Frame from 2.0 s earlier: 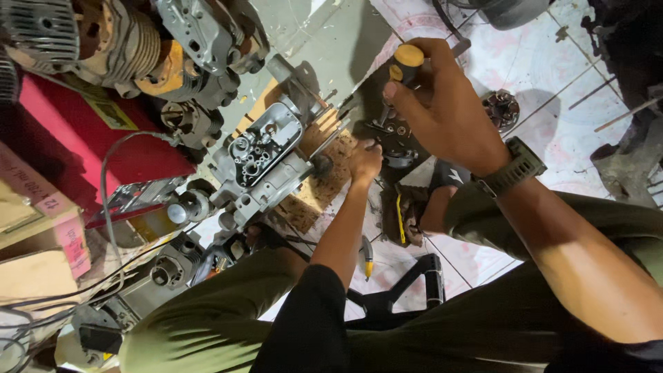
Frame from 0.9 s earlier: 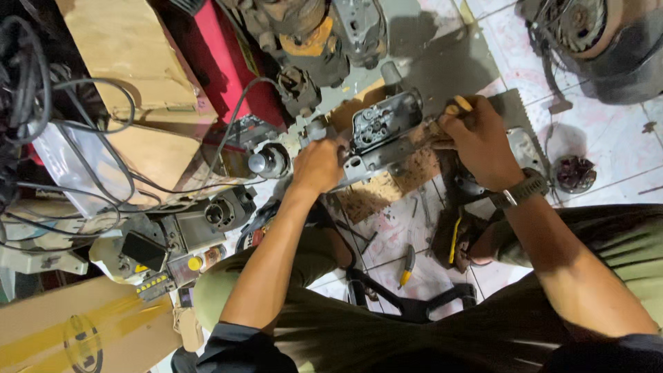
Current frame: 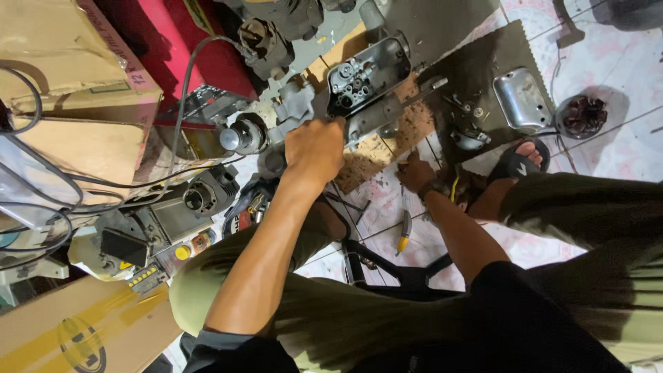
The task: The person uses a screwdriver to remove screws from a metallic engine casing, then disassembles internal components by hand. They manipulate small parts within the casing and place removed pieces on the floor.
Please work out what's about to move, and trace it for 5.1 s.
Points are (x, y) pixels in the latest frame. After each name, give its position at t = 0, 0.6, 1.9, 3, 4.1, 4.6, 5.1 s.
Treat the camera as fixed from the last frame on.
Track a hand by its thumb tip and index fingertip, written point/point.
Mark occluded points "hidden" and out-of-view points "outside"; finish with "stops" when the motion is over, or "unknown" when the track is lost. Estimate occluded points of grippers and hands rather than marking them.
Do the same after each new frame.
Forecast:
thin metal hex key: hidden hidden (357, 97) (351, 98) (360, 80) (351, 77) (352, 81)
left hand: (334, 151)/(336, 136) (328, 142)/(331, 127) (324, 97)/(328, 96) (328, 99)/(332, 98) (334, 98)/(333, 98) (334, 96)/(333, 98) (332, 105)/(331, 102)
right hand: (398, 173)/(409, 162) (412, 171)/(418, 175) (363, 97)/(360, 97) (356, 99)/(356, 101) (363, 82)/(349, 57) (362, 92)/(344, 69) (363, 82)/(344, 69)

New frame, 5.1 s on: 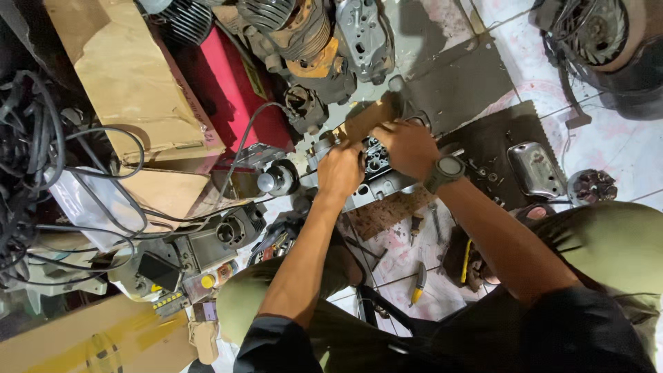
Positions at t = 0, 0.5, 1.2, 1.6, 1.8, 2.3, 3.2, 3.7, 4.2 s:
thin metal hex key: (381, 145) (381, 148) (375, 159) (379, 154) (379, 151) (383, 145) (381, 137) (380, 141) (375, 154)
right hand: (390, 144)/(374, 132) (390, 153)/(386, 148) (380, 167)/(377, 155) (385, 162)/(380, 150) (388, 163)/(382, 150) (389, 162)/(379, 132) (390, 136)/(388, 134) (388, 157)/(379, 144) (380, 175)/(382, 160)

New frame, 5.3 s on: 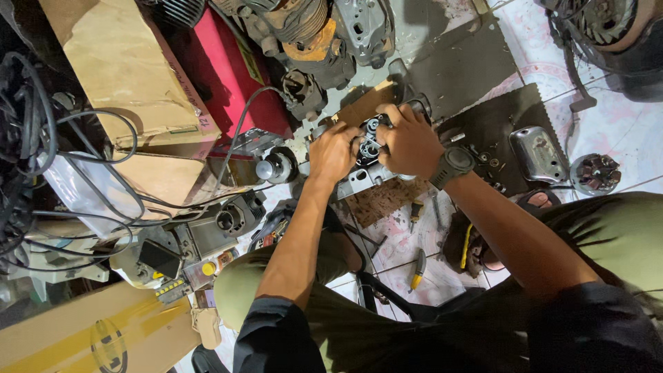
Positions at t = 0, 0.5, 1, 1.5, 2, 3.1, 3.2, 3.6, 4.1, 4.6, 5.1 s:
thin metal hex key: (377, 126) (378, 124) (381, 127) (370, 122) hidden (376, 124) (375, 123) (357, 133) (348, 163) (371, 131) (368, 123)
left hand: (358, 142)/(360, 139) (362, 147)/(363, 133) (362, 145)/(363, 135) (338, 136)/(346, 124) (319, 127)/(326, 108) (351, 145)/(360, 138) (346, 144)/(355, 135) (325, 128)/(329, 120) (328, 134)/(334, 119) (335, 131)/(342, 124) (332, 143)/(333, 125)
right hand: (385, 155)/(388, 143) (387, 146)/(392, 138) (396, 121)/(403, 122) (382, 130)/(378, 116) (367, 154)/(353, 145) (391, 121)/(391, 111) (385, 117)/(389, 114) (361, 139)/(346, 122) (353, 164)/(349, 157) (382, 148)/(377, 138) (371, 125)/(367, 110)

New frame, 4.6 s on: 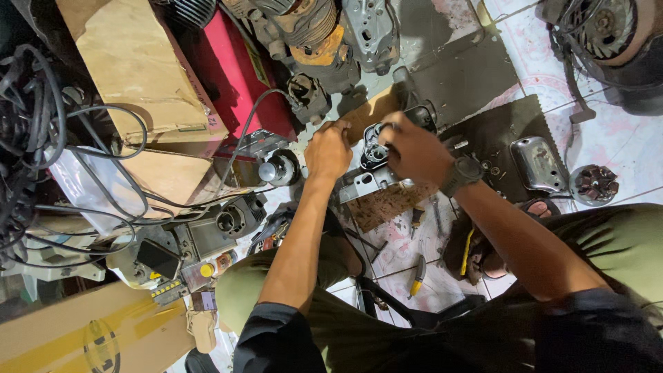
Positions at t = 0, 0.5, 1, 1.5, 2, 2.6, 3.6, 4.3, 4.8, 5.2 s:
thin metal hex key: (378, 135) (374, 128) (371, 140) (367, 154) (388, 134) (377, 127) (371, 154) (377, 123) (372, 139) (368, 152)
left hand: (342, 134)/(349, 127) (339, 146)/(340, 128) (335, 146)/(333, 119) (360, 146)/(365, 140) (358, 145)/(365, 139) (336, 143)/(342, 128) (350, 154)/(359, 140) (358, 160)/(365, 138) (337, 147)/(338, 122) (339, 145)/(346, 125)
right hand: (388, 152)/(384, 142) (378, 129)/(374, 114) (353, 163)/(347, 151) (368, 167)/(372, 165) (396, 138)/(403, 127) (383, 121)/(379, 110) (374, 168)/(379, 166) (373, 133)/(388, 128) (367, 147)/(362, 143) (373, 156)/(372, 148)

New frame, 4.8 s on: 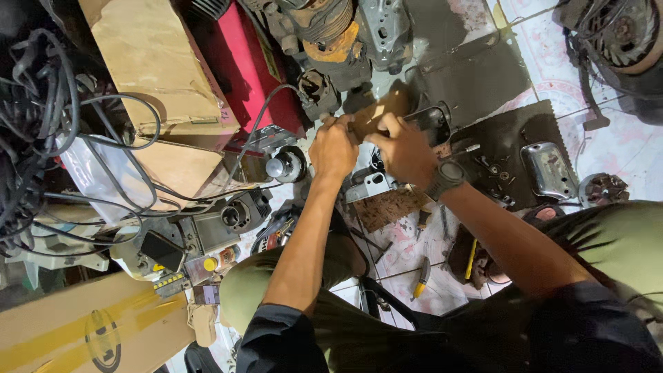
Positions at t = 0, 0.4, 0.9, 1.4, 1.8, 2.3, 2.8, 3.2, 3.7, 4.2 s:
thin metal hex key: (384, 139) (380, 152) (398, 127) (382, 151) (369, 170) (397, 132) (409, 120) (412, 129) (408, 131) (402, 137)
left hand: (350, 146)/(351, 121) (351, 144)/(359, 124) (354, 151)/(359, 128) (348, 147)/(350, 128) (350, 147)/(352, 129) (361, 155)/(368, 139) (378, 151)/(383, 142) (383, 146)/(380, 135) (390, 145)/(406, 122) (384, 145)/(405, 121)
right hand: (379, 147)/(374, 143) (386, 157)/(384, 148) (401, 129)/(405, 112) (371, 148)/(359, 131) (380, 160)/(374, 155) (404, 143)/(399, 138) (420, 125)/(417, 123) (418, 134)/(417, 129) (413, 138)/(412, 133) (405, 139)/(406, 134)

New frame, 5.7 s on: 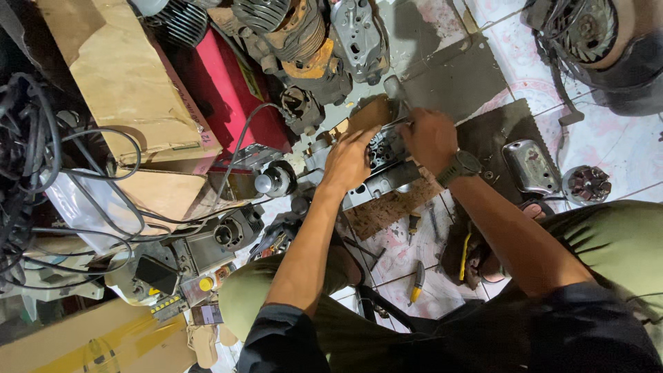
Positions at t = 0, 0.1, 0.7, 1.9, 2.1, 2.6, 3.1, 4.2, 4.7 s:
thin metal hex key: (394, 124) (394, 123) (374, 120) (383, 126) (381, 123) (371, 136) (379, 131) (364, 145) (367, 148)
left hand: (365, 154)/(379, 128) (365, 156)/(379, 128) (337, 149)/(338, 125) (337, 149)/(343, 128) (339, 149)/(346, 128) (345, 151)/(347, 130) (353, 155)/(356, 144) (351, 157)/(355, 152) (351, 157)/(357, 151)
right hand: (405, 124)/(412, 118) (403, 123)/(409, 115) (381, 121)/(373, 105) (395, 124)/(398, 110) (388, 125)/(380, 107) (376, 137)/(366, 131) (385, 135)/(374, 125) (366, 142)/(361, 135) (370, 146)/(365, 140)

